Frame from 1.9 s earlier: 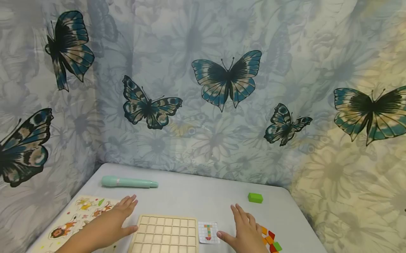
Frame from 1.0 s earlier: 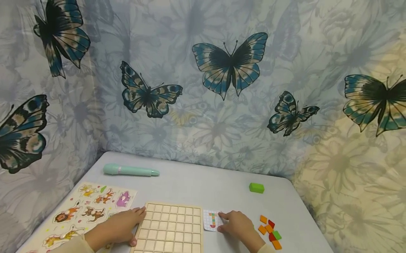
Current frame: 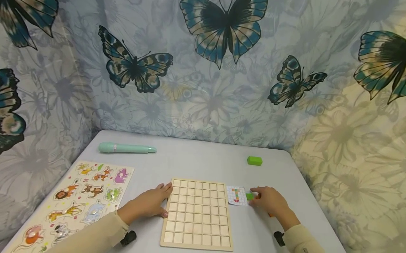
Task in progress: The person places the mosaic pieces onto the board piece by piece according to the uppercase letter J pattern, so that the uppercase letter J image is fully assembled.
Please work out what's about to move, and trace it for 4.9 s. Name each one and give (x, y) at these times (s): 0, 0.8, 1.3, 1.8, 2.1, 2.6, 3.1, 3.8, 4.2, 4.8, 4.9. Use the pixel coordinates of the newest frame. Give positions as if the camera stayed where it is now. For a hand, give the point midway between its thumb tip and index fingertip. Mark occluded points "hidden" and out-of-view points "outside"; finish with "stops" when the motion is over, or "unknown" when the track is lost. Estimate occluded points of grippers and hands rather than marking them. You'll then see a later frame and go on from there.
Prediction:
orange square tile: (260, 192) (260, 192) (259, 190) (248, 185) (203, 190) (192, 190) stops
green square tile: (249, 196) (249, 196) (249, 196) (249, 196) (249, 196) (249, 196) (249, 196) (251, 198) (247, 193) (201, 192) (201, 192)
right hand: (255, 198) (260, 201) (269, 194) (255, 190) (212, 191) (199, 192) (213, 191) (260, 201) (255, 197) (208, 193) (207, 193)

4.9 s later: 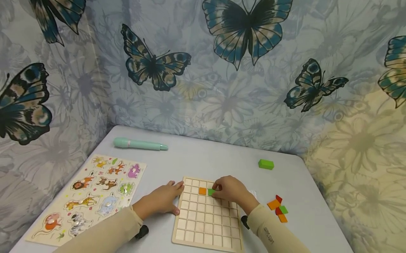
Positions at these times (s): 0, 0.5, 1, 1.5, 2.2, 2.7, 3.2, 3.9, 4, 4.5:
orange square tile: (277, 203) (277, 203) (277, 203) (277, 203) (277, 203) (276, 202) (230, 194) (217, 192) stops
right hand: (218, 194) (236, 193) (294, 214) (295, 214) (288, 205) (284, 206) (239, 198) unknown

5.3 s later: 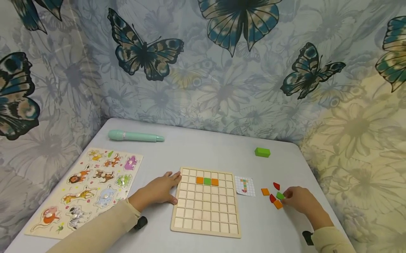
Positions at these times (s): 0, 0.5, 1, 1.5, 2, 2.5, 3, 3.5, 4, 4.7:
orange square tile: (265, 191) (265, 192) (265, 191) (238, 187) (213, 188) (209, 189) stops
green square tile: (280, 196) (280, 196) (280, 196) (280, 196) (280, 196) (280, 196) (280, 196) (280, 196) (274, 189) (206, 196)
right hand: (289, 200) (274, 194) (273, 194) (246, 190) (224, 193) (217, 190) (218, 189) (288, 200) (281, 194) (215, 198)

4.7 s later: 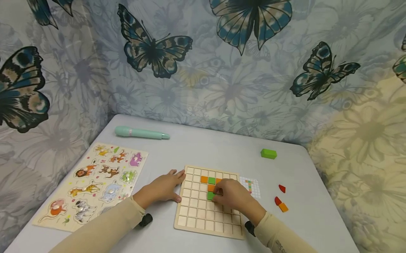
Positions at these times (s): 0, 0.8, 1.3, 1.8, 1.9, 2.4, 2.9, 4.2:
orange square tile: (283, 207) (282, 206) (281, 205) (223, 204) (218, 205) (213, 207) (210, 206) (210, 205)

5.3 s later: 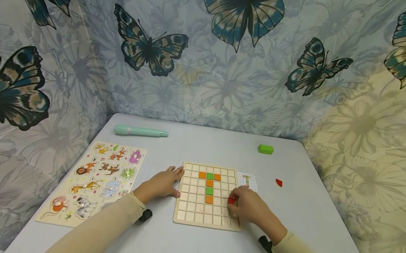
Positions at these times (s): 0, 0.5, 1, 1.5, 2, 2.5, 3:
red quarter-circle tile: (232, 201) (208, 207) (207, 208) (208, 208) (208, 208) (208, 208) hidden
red quarter-circle tile: (279, 183) (279, 183) (279, 183) (279, 182) (276, 182) (211, 200) hidden
right hand: (236, 205) (214, 209) (217, 208) (288, 186) (283, 185) (220, 202) unknown

